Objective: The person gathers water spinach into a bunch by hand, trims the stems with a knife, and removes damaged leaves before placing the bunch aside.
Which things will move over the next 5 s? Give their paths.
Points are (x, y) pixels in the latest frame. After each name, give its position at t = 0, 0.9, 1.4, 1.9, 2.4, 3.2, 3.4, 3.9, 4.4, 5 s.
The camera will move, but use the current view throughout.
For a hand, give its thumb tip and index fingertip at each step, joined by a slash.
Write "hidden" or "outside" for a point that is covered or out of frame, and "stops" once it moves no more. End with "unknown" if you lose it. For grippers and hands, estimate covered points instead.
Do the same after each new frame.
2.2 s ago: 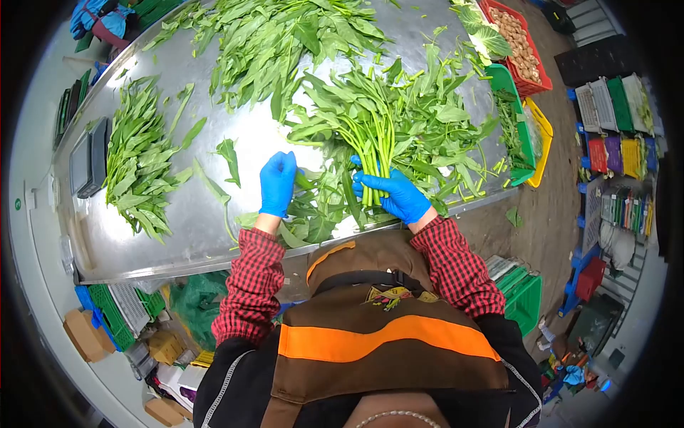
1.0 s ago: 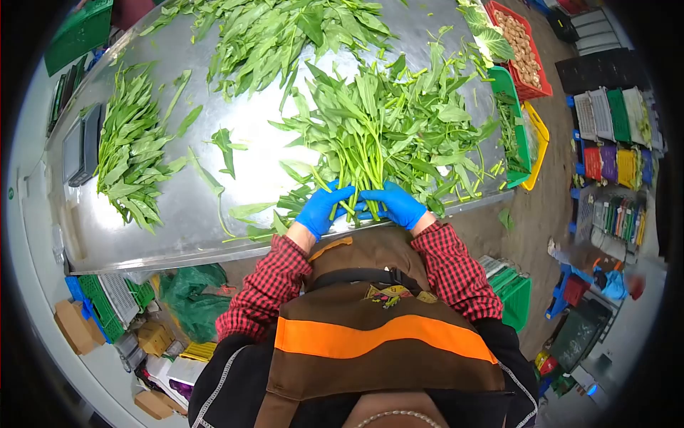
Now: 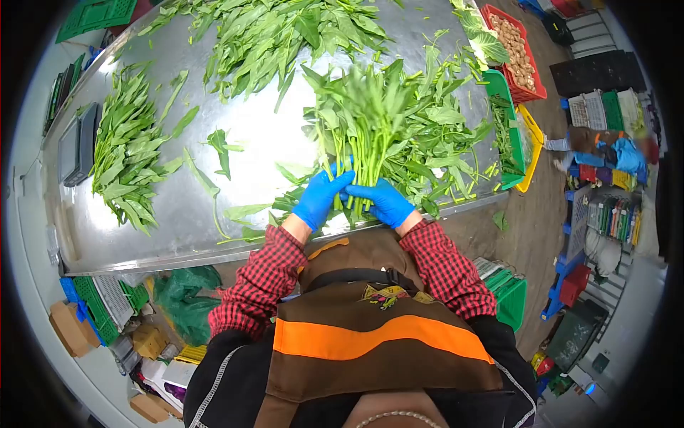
bunch of water spinach: (361, 128) (380, 119) (347, 123) (324, 121) (316, 132) (313, 136) (309, 136) (318, 135) (307, 135) (315, 137)
left hand: (347, 175)/(351, 167) (292, 155)/(305, 146) (350, 176)/(357, 177) (344, 185)/(349, 162) (321, 177)/(337, 174) (322, 180)/(343, 178) (318, 183)/(340, 180) (335, 179)/(344, 174) (320, 176)/(332, 171) (317, 187)/(333, 181)
right hand: (353, 185)/(346, 178) (376, 169)/(370, 157) (363, 177)/(359, 169) (351, 201)/(353, 178) (335, 155)/(337, 168) (328, 163)/(329, 161) (329, 164)/(331, 167) (350, 162)/(348, 162) (431, 127)/(424, 113) (348, 168)/(346, 161)

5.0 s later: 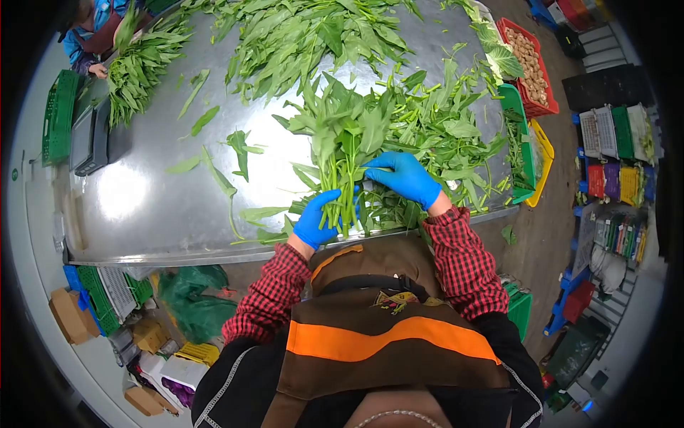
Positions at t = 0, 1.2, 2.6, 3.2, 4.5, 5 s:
bunch of water spinach: (338, 144) (344, 149) (357, 142) (346, 141) (336, 150) (324, 154)
left hand: (336, 193)/(352, 188) (362, 203)/(367, 192) (352, 175)/(377, 192) (366, 189)/(374, 183) (356, 206)/(361, 192) (349, 176)/(357, 175)
right hand: (369, 176)/(367, 169) (394, 157)/(388, 157) (393, 184)/(393, 179) (470, 119)/(466, 119) (361, 187)/(361, 190) (407, 162)/(398, 161)

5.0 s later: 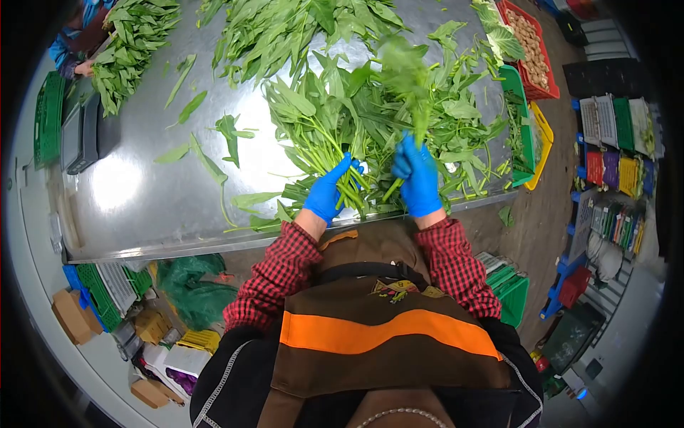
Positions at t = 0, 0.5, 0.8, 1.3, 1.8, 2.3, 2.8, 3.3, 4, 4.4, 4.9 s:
bunch of water spinach: (316, 137) (327, 128) (330, 127) (299, 120) (343, 137) (334, 123) (160, 53) (152, 107) (144, 104) stops
bunch of water spinach: hidden hidden hidden hidden hidden hidden hidden (291, 10) (297, 9) (291, 13) (277, 8)
left hand: (344, 160)/(352, 157) (354, 169)/(359, 162) (350, 157)/(358, 155) (331, 139)/(337, 134) (360, 194)/(367, 189) (328, 176)/(330, 164) (126, 109)/(122, 107) (128, 149)/(118, 138) (188, 126)/(181, 116) (226, 108)/(225, 100) (324, 31)/(330, 29)
right hand: (404, 145)/(395, 144) (374, 156)/(373, 159) (382, 164)/(376, 161) (441, 159)/(444, 155) (373, 194)/(370, 194) (328, 220)/(334, 204) (292, 188)/(303, 178) (353, 2)/(355, 5) outside (342, 5)/outside outside

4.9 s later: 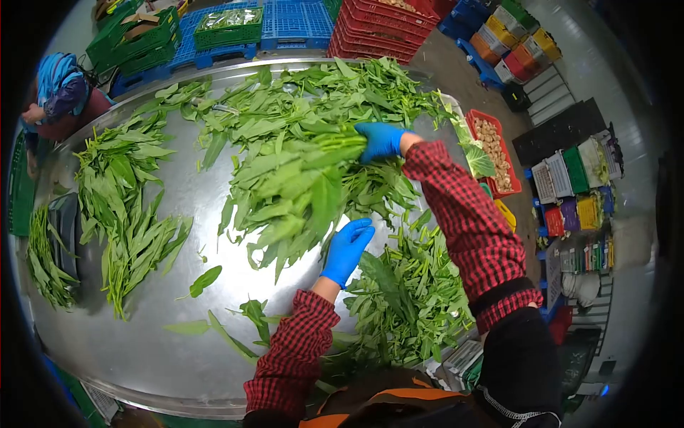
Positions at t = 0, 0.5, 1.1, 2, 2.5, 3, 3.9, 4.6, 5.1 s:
bunch of water spinach: (299, 177) (305, 172) (297, 219) (316, 330) (369, 342) (372, 345) (353, 336) (365, 337) (312, 380)
small knife with pale handle: hidden hidden hidden hidden hidden hidden (423, 316) (422, 332) (368, 363)
left hand: (369, 234)/(369, 226) (363, 243)/(362, 234) (312, 232)/(331, 217) (373, 385)/(359, 373) (399, 381)/(439, 351) (402, 350)/(405, 330) (403, 323)/(391, 312) (395, 323)/(382, 310) (346, 362)/(344, 342)
right hand: (363, 164)/(355, 140) (370, 165)/(367, 134) (366, 281)/(371, 230) (380, 360)/(368, 352) (416, 380)/(403, 371) (452, 311)/(456, 305) (434, 328)/(429, 329) (430, 339)/(430, 336) (382, 374)/(371, 358)

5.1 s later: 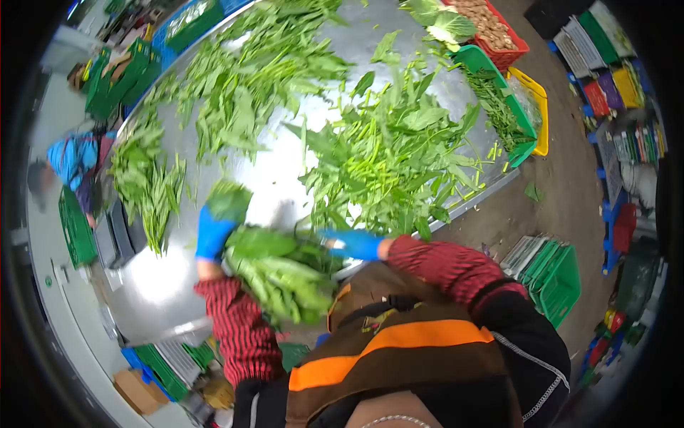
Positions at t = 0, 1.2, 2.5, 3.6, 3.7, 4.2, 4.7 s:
bunch of water spinach: (267, 257) (314, 245) (358, 207) (346, 219) (336, 217) (332, 234) (334, 240)
small knife with pale handle: (324, 239) (348, 144) (427, 161) stops
left hand: (242, 214)/(241, 196) (293, 217)/(286, 202) (342, 195)/(324, 159) (356, 239)/(355, 228) (344, 246)/(339, 230) (331, 280)/(321, 248) (334, 288)/(329, 257)
right hand: (334, 248)/(327, 233) (344, 155)/(339, 144) (354, 215)/(341, 191) (363, 211)/(350, 214) (378, 209)/(378, 205) (374, 185)/(373, 174) (358, 219)/(358, 204)

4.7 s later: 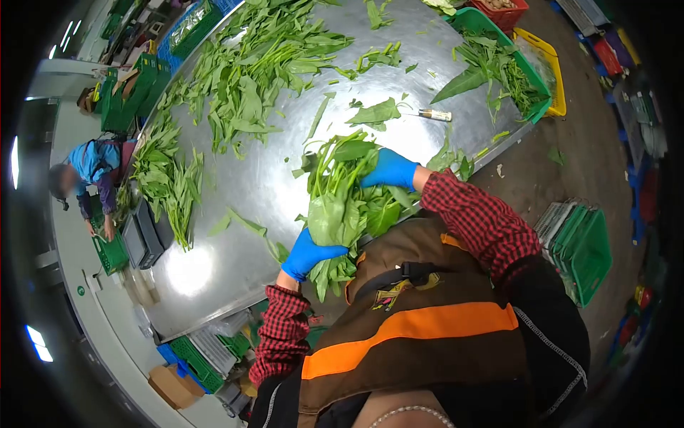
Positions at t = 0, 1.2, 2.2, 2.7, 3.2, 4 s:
bunch of water spinach: (342, 203) (325, 218) (308, 215) (313, 213) (298, 226) (275, 235)
left hand: (344, 251)/(339, 221) (318, 245)/(326, 220) (288, 240)/(311, 231) (292, 241)/(314, 227) (288, 249)/(319, 213) (282, 263)/(312, 228)
right hand: (364, 180)/(364, 166) (368, 181)/(359, 169) (396, 94)/(395, 91) (353, 127)/(353, 121) (300, 176)/(304, 158) (338, 121)/(336, 118)

